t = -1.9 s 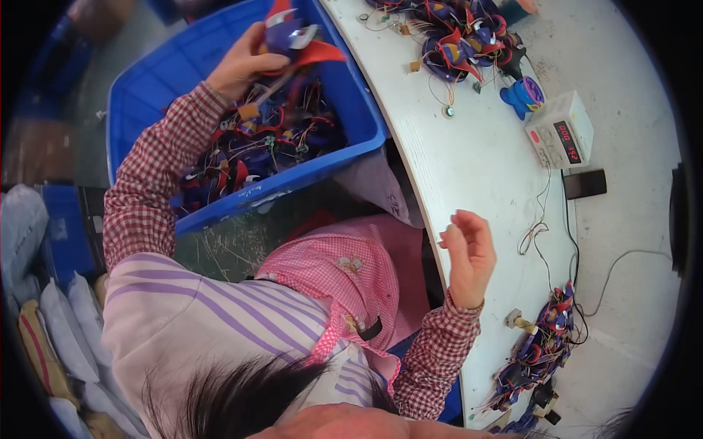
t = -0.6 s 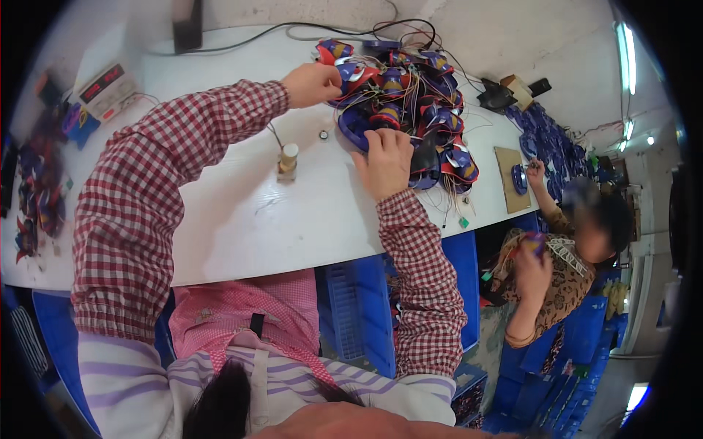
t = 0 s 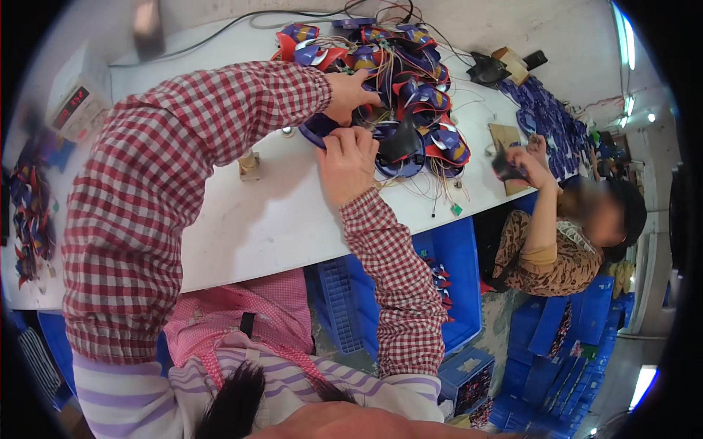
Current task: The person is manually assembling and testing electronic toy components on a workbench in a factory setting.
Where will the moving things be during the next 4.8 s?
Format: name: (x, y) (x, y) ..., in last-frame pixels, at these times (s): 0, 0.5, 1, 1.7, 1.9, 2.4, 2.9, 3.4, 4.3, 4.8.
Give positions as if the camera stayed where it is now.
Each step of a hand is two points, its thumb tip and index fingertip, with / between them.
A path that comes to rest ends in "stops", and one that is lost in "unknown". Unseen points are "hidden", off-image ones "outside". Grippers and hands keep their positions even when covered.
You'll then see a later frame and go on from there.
purple horned toy head with red cape: (400, 137) (412, 133) (417, 138) (179, 417) (113, 324) (100, 252) (104, 258) stops
round blue toy base: (401, 166) (401, 166) (410, 162) (390, 335) (210, 325) (166, 274) (166, 269) (170, 261) (175, 253) (172, 260)
wired test probe with white cap: (249, 166) (249, 166) (249, 166) (249, 166) (249, 166) (249, 166) (233, 170) (175, 248) (168, 253) (165, 262)
small green circuit board with wires: hidden hidden hidden (240, 418) (151, 350) (105, 350) stops
round blue toy base: (320, 130) (320, 137) (320, 144) stops
left hand: (340, 109)/(375, 99) (407, 149)/(392, 122) (407, 156)/(390, 121) (156, 379)/(114, 322) (133, 312)/(107, 300) (109, 257)/(88, 226) (123, 299)/(111, 275) (163, 234)/(161, 220) (159, 234)/(156, 223) (130, 357)/(127, 350)
right hand: (323, 148)/(327, 138) (419, 157)/(426, 152) (412, 163)/(419, 157) (425, 298)/(429, 280) (261, 299)/(261, 281) (212, 260)/(223, 247) (222, 170)/(240, 150) (174, 246)/(176, 233) (168, 250)/(168, 242) (199, 357)/(191, 327)

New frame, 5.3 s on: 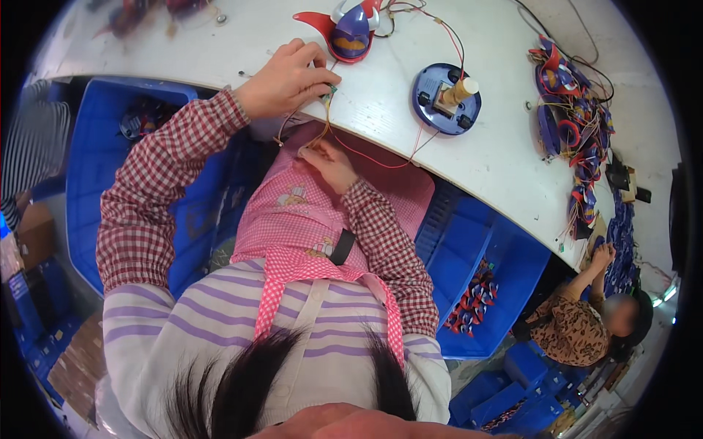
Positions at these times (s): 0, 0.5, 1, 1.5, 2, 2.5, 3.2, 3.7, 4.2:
small green circuit board with wires: (327, 89) (334, 78) (340, 74) (331, 67) (332, 58) (339, 61) (338, 63) (340, 65) (341, 69)
left hand: (323, 81)/(337, 69) (328, 71)/(335, 64) (288, 148)/(290, 126) (300, 157)/(305, 149) (312, 159)/(313, 152) (315, 160)/(317, 155) (308, 156)/(311, 151) stops
right hand: (302, 153)/(302, 148) (331, 167)/(327, 166) (331, 162)/(326, 162) (319, 178)/(321, 169) (324, 171)/(326, 163) (327, 171)/(329, 161) (322, 169)/(322, 157) stops

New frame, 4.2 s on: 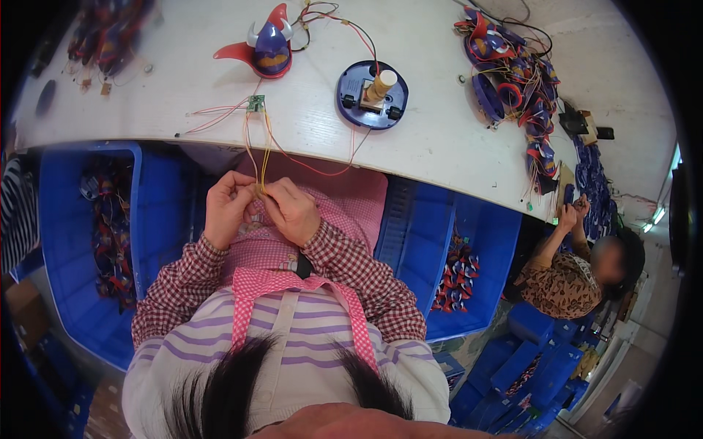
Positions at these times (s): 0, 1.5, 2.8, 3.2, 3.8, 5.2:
purple horned toy head with red cape: (270, 50) (270, 50) (383, 95) (111, 141) (70, 78) hidden
round blue toy base: (371, 95) (371, 95) (373, 116) (130, 151) hidden hidden
wired test probe with white cap: (378, 88) (443, 82) (449, 84) stops
round blue toy base: (487, 98) (487, 98) (487, 98) (487, 98) (487, 98) (511, 86)
left hand: (252, 189)/(255, 184) (324, 138)/(318, 98) (362, 107)/(348, 63) (110, 172)/(105, 124) (54, 88)/(58, 83) (469, 15)/(481, 0)
right hand: (267, 199)/(264, 188) (443, 68)/(449, 65) (396, 92)/(401, 76) (171, 116)/(162, 69) (211, 101)/(206, 77) (510, 84)/(511, 80)

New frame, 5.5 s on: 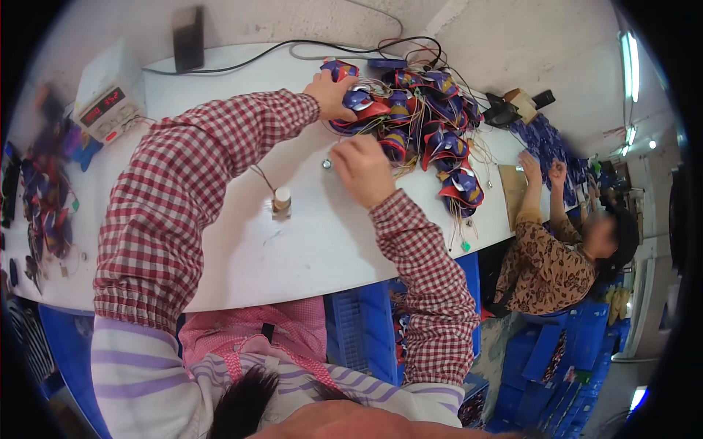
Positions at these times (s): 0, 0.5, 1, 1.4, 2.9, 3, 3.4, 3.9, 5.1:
wired test probe with white cap: (281, 203) (281, 203) (281, 203) (281, 203) (281, 203) (281, 203) (281, 203) (281, 203) (214, 253)
purple horned toy head with red cape: (358, 103) (333, 49) (327, 63) (317, 95) hidden hidden (132, 268) (121, 225) (127, 248)
round blue toy base: hidden (345, 102) (345, 102) (345, 102) (594, 98) (641, 175) (216, 282) (222, 261) (197, 262)
round blue toy base: (347, 169) (337, 186) stops
left hand: (350, 114)/(352, 81) (343, 47)/(341, 36) (341, 59)/(340, 44) (328, 99)/(324, 76) unknown
right hand: (338, 152)/(337, 144) (377, 98)/(379, 90) (411, 84)/(416, 83) (448, 84)/(448, 85) (584, 107)/(579, 101) (607, 137)/(595, 121) (246, 273)/(248, 255) (238, 229)/(237, 216) (207, 261)/(202, 250)

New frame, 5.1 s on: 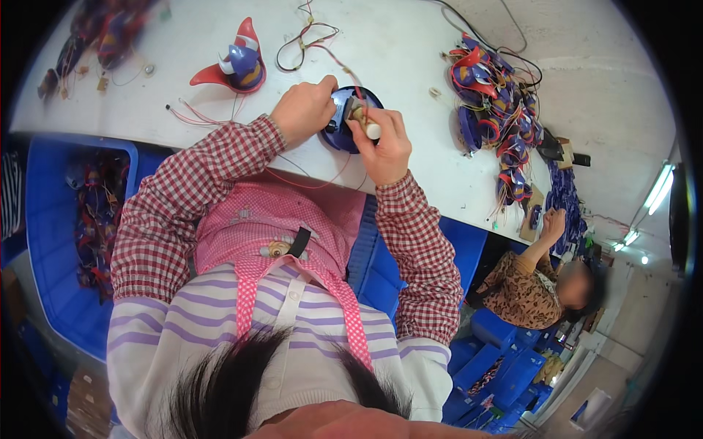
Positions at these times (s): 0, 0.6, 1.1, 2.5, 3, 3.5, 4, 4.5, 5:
round blue toy base: (350, 119) (344, 125) (356, 132) (356, 132) (356, 132) (356, 132) (356, 132) (354, 127) (357, 126)
small green circuit board with wires: (226, 139) (226, 139) (226, 139) (240, 137) (240, 133) (239, 130) (230, 135) stops
left hand: (327, 101)/(328, 91) (326, 98)/(327, 89) (226, 151)/(227, 139) (232, 135)/(243, 125) (236, 134)/(240, 126) (188, 193)/(185, 179) (222, 97)/(205, 83) (341, 148)/(359, 84) (346, 152)/(361, 90)
right hand: (356, 123)/(367, 111) (349, 119)/(358, 115) (358, 131)/(378, 116) (258, 211)/(255, 208) (259, 207)/(263, 208) (255, 211)/(260, 209) (273, 231)/(276, 208) (350, 120)/(360, 109) (358, 130)/(367, 119)

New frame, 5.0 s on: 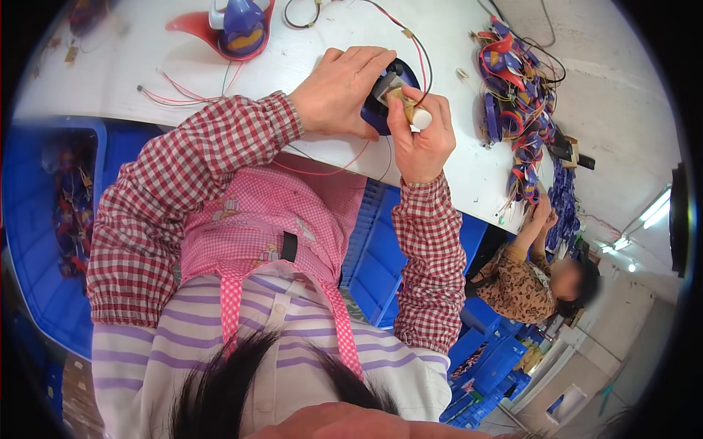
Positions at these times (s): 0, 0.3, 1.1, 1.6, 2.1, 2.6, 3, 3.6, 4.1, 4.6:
wired test probe with white cap: (404, 103) (400, 100) (396, 88) (403, 88) stops
small green circuit board with wires: (230, 98) (230, 98) (230, 98) (230, 98) (248, 94) (278, 88) (279, 88) (284, 85) (286, 84) (294, 84)
left hand: (371, 126)/(396, 54) (374, 121)/(396, 48) (369, 120)/(395, 45) (166, 182)/(148, 158) (192, 185)/(197, 157) (216, 189)/(225, 179) (226, 194)/(228, 195) (226, 191)/(228, 195) (230, 192)/(229, 190) (287, 75)/(294, 68)
right hand: (391, 100)/(404, 88) (391, 98)/(404, 85) (380, 87)/(387, 83) (259, 215)/(269, 178) (236, 158)/(234, 153) (240, 188)/(235, 178) (243, 186)/(242, 173) (242, 192)/(240, 183) (250, 188)/(249, 181) (254, 186)/(252, 179)

